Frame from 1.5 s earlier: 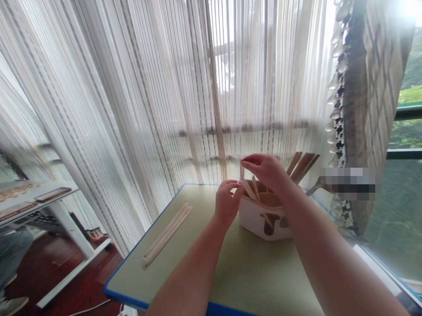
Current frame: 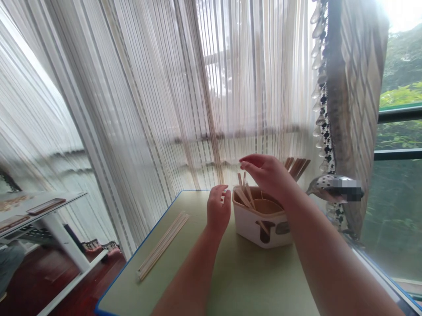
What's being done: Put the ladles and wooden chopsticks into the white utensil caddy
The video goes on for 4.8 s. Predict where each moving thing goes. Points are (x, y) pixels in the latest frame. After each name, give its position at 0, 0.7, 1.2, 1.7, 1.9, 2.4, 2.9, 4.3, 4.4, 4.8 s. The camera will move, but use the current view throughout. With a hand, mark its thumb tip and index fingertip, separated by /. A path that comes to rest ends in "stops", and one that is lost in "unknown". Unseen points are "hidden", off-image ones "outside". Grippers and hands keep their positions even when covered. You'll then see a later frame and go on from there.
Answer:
light wooden chopstick: (164, 245) (148, 259) (149, 261) (153, 258) (154, 255) (177, 225) (187, 219) (249, 173) (244, 180) (239, 192)
left hand: (228, 191)/(230, 188) (179, 229)/(179, 230) (176, 226)/(181, 225) (176, 227)/(181, 226) (178, 225)/(181, 224) (188, 220)/(190, 215) (195, 222)/(195, 217) (230, 188)/(232, 185) (230, 191)/(232, 188) (236, 194)/(237, 192)
right hand: (244, 163)/(239, 163) (194, 213)/(194, 209) (194, 227)/(193, 225) (194, 226)/(194, 225) (194, 226)/(194, 224) (194, 204)/(195, 203) (190, 197)/(199, 197) (250, 153)/(245, 146) (244, 159)/(241, 151) (232, 170)/(229, 169)

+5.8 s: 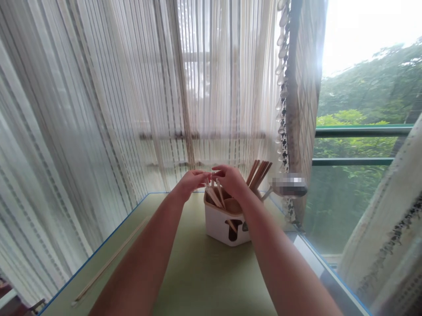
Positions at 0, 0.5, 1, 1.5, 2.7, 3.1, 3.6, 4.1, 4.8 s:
light wooden chopstick: hidden hidden hidden hidden (153, 235) (161, 230) (159, 230) (161, 211) (197, 173)
left hand: (211, 172)/(213, 175) (209, 175)/(207, 179) (208, 178)/(207, 181) (195, 183)/(193, 180) (152, 233)/(157, 231) (159, 231)/(164, 228) (161, 233)/(160, 234) (155, 225)/(160, 222) (191, 187)/(193, 187)
right hand: (214, 177)/(212, 170) (211, 177)/(209, 174) (208, 181)/(207, 178) (216, 162)/(214, 161) (174, 215)/(173, 218) (176, 213)/(179, 213) (175, 215)/(177, 210) (164, 195)/(166, 191) (206, 158)/(203, 147)

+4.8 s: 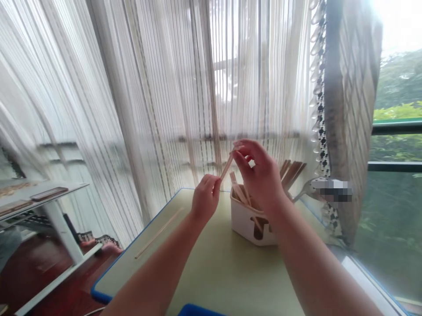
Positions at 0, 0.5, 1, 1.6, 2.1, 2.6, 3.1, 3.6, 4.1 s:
light wooden chopstick: (226, 169) (240, 171) (236, 187) (240, 189) (239, 193) (237, 193) (238, 190) stops
left hand: (220, 182)/(222, 182) (236, 179)/(238, 181) (233, 191)/(235, 185) (233, 191)/(234, 188) (232, 189)/(232, 188) (231, 189)/(230, 189) (236, 191)/(237, 191) (235, 191)/(239, 189) (230, 186)/(232, 187)
right hand: (236, 155)/(233, 145) (248, 151)/(242, 144) (231, 168)/(226, 164) (237, 164)/(238, 168) (231, 173)/(233, 184) (224, 171)/(233, 190) (230, 167)/(233, 183) (243, 160)/(238, 177) (241, 157)/(237, 171)

